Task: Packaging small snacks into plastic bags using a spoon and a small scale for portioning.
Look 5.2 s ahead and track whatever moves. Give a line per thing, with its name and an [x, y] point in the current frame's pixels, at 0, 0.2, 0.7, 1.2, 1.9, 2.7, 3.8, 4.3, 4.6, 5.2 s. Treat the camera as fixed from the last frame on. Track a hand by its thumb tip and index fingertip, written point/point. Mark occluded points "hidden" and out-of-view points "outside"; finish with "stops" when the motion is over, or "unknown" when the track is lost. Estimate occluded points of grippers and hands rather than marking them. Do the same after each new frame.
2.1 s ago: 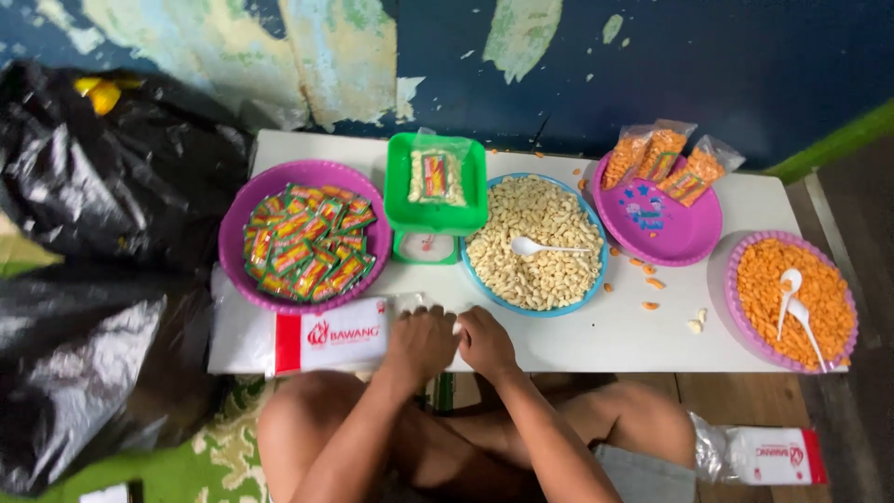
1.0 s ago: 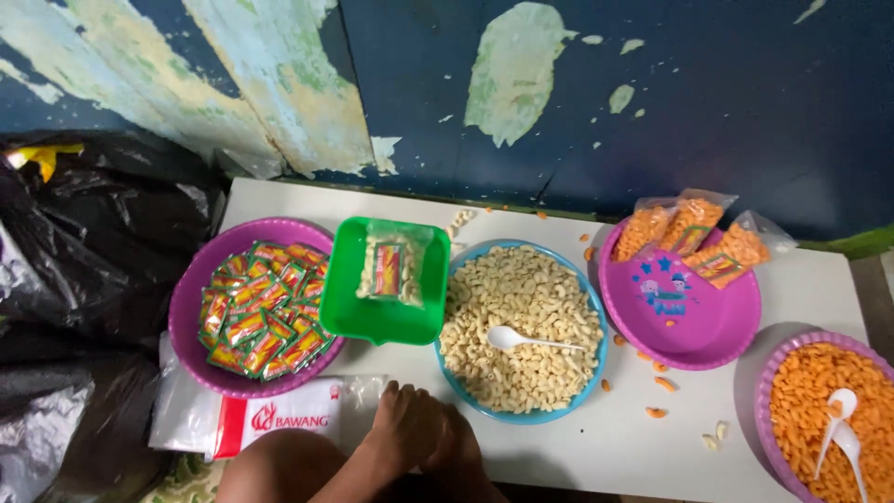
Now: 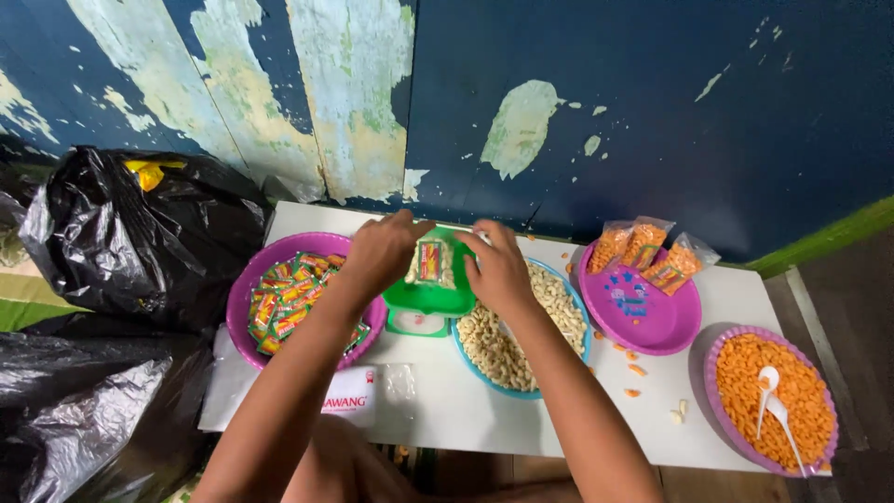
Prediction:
clear labeled bag of pale snacks: [432, 261] [431, 260] [472, 266] [501, 403] [482, 387] [487, 381] [490, 381] [485, 383] stops
white plastic spoon: [506, 331] [506, 331] [506, 331] [506, 331] [506, 331] [526, 332] [534, 360] [537, 350] [527, 360] [578, 276]
left hand: [406, 237]/[415, 240] [407, 234]/[418, 238] [429, 250]/[432, 272] [487, 397]/[478, 400] [475, 375]/[466, 376] [472, 384]/[464, 389] [470, 373]/[469, 371] [474, 364]/[468, 366] [470, 358]/[469, 356] [470, 361]/[469, 358]
right hand: [470, 257]/[458, 237] [460, 246]/[451, 235] [507, 273]/[506, 271] [528, 388]/[522, 413] [499, 388]/[494, 388] [535, 337]/[539, 333] [544, 369]/[537, 357] [549, 360]/[540, 351] [542, 368]/[530, 360] [591, 273]/[583, 277]

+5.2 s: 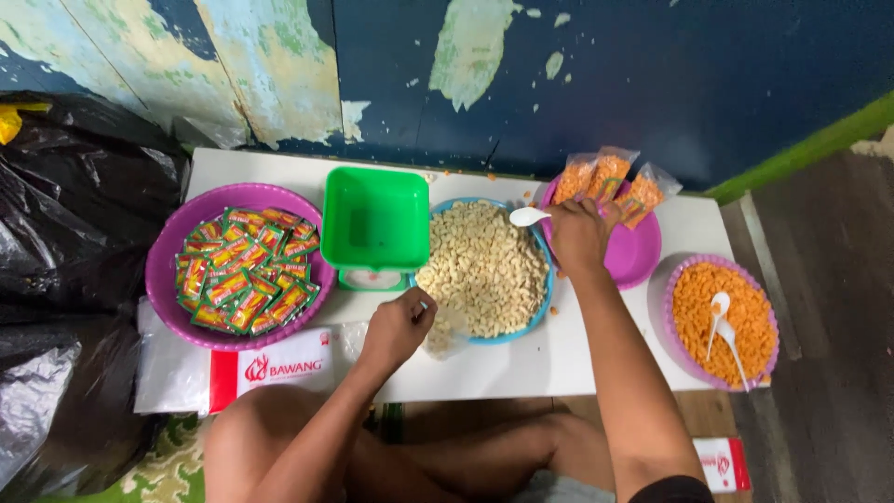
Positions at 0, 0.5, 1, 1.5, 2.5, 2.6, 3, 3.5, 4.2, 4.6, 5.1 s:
white plastic spoon: [539, 215] [513, 235] [519, 238] [510, 245] [476, 274] [470, 286] [513, 241] [522, 252] [513, 253] [515, 251] [475, 287]
right hand: [553, 212]/[544, 216] [528, 233]/[514, 238] [534, 238]/[523, 238] [524, 244]/[515, 248] [495, 265]/[485, 270] [489, 278]/[478, 285] [538, 245]/[524, 244] [536, 256]/[524, 255] [525, 257]/[517, 253] [530, 255]/[520, 250] [498, 281]/[479, 283]

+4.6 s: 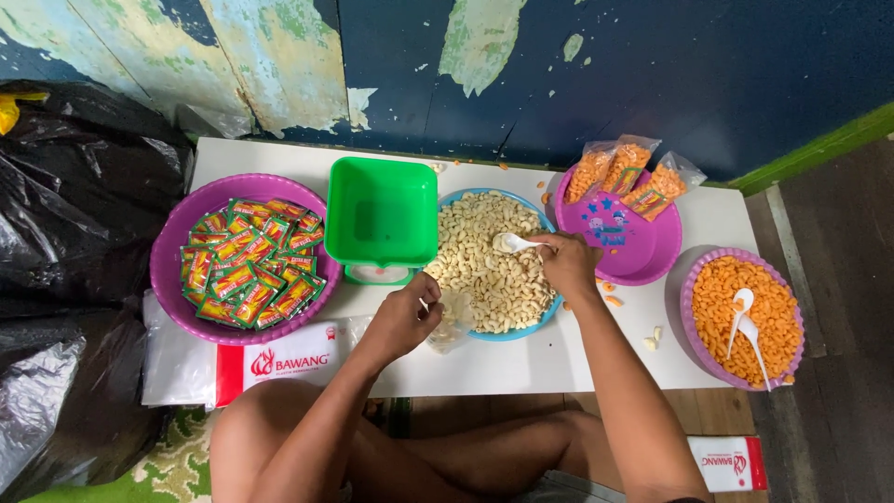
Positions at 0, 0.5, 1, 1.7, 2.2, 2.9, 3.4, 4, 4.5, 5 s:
white plastic spoon: [525, 245] [483, 284] [530, 259] [535, 267] [520, 271] [534, 260] [523, 253] [526, 257] [490, 283] [551, 242]
right hand: [541, 248]/[530, 243] [507, 277]/[488, 279] [552, 265]/[537, 257] [552, 272]/[541, 269] [537, 273]/[522, 271] [552, 264]/[538, 263] [540, 256]/[531, 259] [546, 263]/[533, 256] [515, 280]/[501, 285] [570, 246]/[560, 241]

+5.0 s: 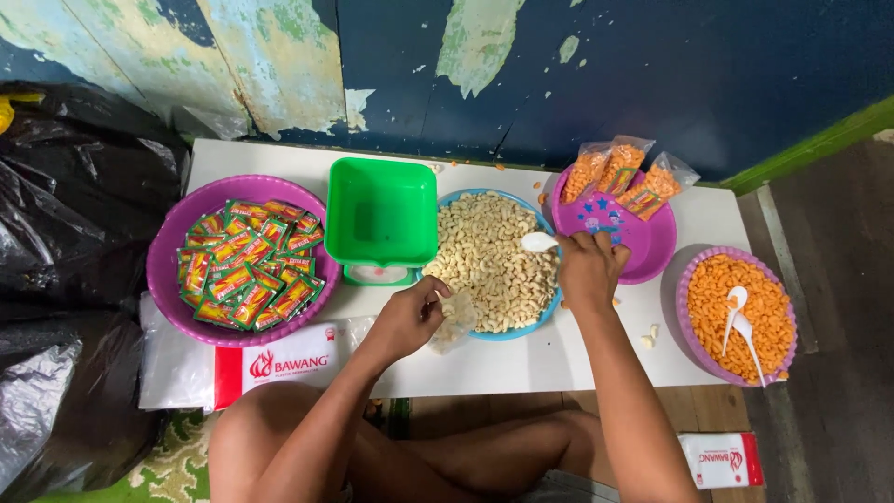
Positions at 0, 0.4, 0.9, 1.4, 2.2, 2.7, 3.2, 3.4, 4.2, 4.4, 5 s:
clear labeled bag of pale snacks: [453, 323] [452, 321] [452, 323] [452, 323] [453, 322] [452, 322] [459, 331] [471, 352] [492, 362] [496, 369] [500, 365]
white plastic spoon: [549, 242] [523, 254] [521, 263] [521, 261] [506, 270] [502, 252] [488, 267] stops
left hand: [436, 313]/[444, 299] [435, 311]/[445, 301] [435, 311]/[446, 302] [435, 314]/[445, 301] [436, 313]/[443, 296] [436, 311]/[444, 294] [433, 322]/[446, 301] [450, 351]/[452, 311] [490, 352]/[480, 353] [491, 357]/[484, 353] [495, 374]/[505, 351]
right hand: [568, 245]/[558, 241] [542, 254]/[528, 255] [538, 266]/[523, 263] [537, 263]/[526, 262] [533, 272]/[513, 270] [536, 261]/[510, 249] [473, 337]/[474, 339] [494, 346]/[499, 350] [478, 383]/[498, 318] [488, 368]/[496, 316] [495, 385]/[512, 309]

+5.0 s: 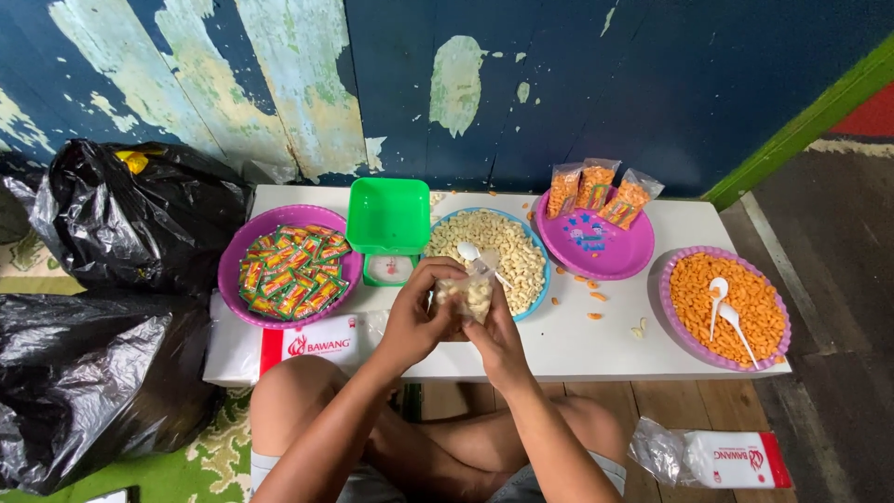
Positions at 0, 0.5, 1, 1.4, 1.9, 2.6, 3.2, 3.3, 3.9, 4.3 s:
clear labeled bag of pale snacks: [465, 296] [462, 307] [465, 301] [476, 283] [455, 277] [455, 298] [450, 314] [450, 313] [455, 303] [453, 311]
left hand: [458, 294]/[462, 274] [458, 272]/[454, 278] [452, 261]/[448, 282] [460, 253]/[460, 268] [441, 260]/[444, 268] [459, 308]/[453, 285] [459, 303]/[449, 301] [460, 301]/[449, 300] [452, 293]/[447, 296] [445, 289]/[447, 289]
right hand: [466, 317]/[478, 264] [477, 271]/[481, 289] [481, 278]/[479, 277] [505, 256]/[501, 251] [465, 249]/[455, 249] [448, 310]/[454, 291] [438, 317]/[449, 296] [436, 318]/[452, 295] [469, 292]/[466, 290] [461, 302]/[461, 300]

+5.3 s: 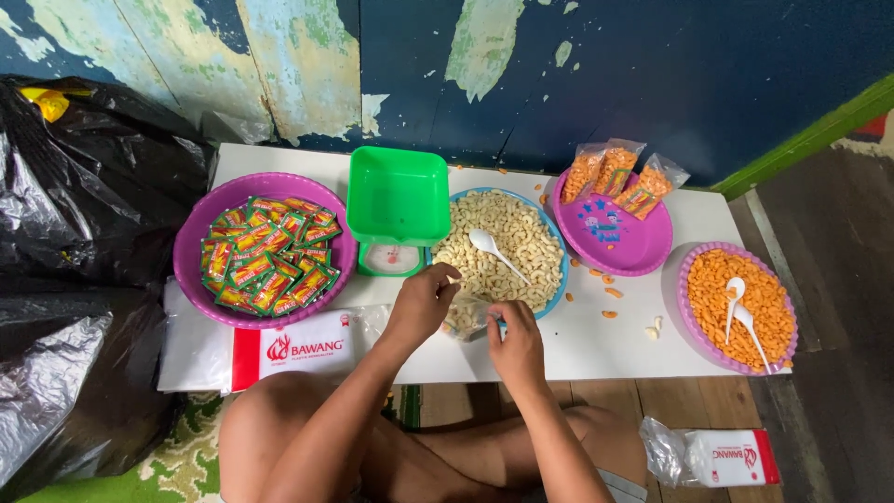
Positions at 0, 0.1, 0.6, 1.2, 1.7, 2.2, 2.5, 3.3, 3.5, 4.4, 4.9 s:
clear labeled bag of pale snacks: [465, 316] [467, 317] [470, 317] [472, 316] [472, 324] [477, 314] [472, 315] [448, 280] [418, 219] [402, 198] [402, 198]
left hand: [454, 289]/[457, 280] [454, 288]/[457, 280] [453, 292]/[457, 282] [450, 292]/[452, 291] [460, 312]/[477, 307] [460, 308]/[457, 311] [444, 316]/[464, 294] [424, 241]/[428, 243] [390, 164]/[387, 168] [368, 179]/[371, 171] [316, 226]/[328, 223]
right hand: [492, 318]/[493, 312] [493, 316]/[493, 314] [491, 315]/[493, 312] [499, 319]/[493, 322] [486, 316]/[482, 319] [513, 284]/[504, 282] [515, 292]/[501, 262] [474, 240]/[478, 248] [441, 165]/[450, 180] [456, 224]/[449, 219] [436, 347]/[422, 332]

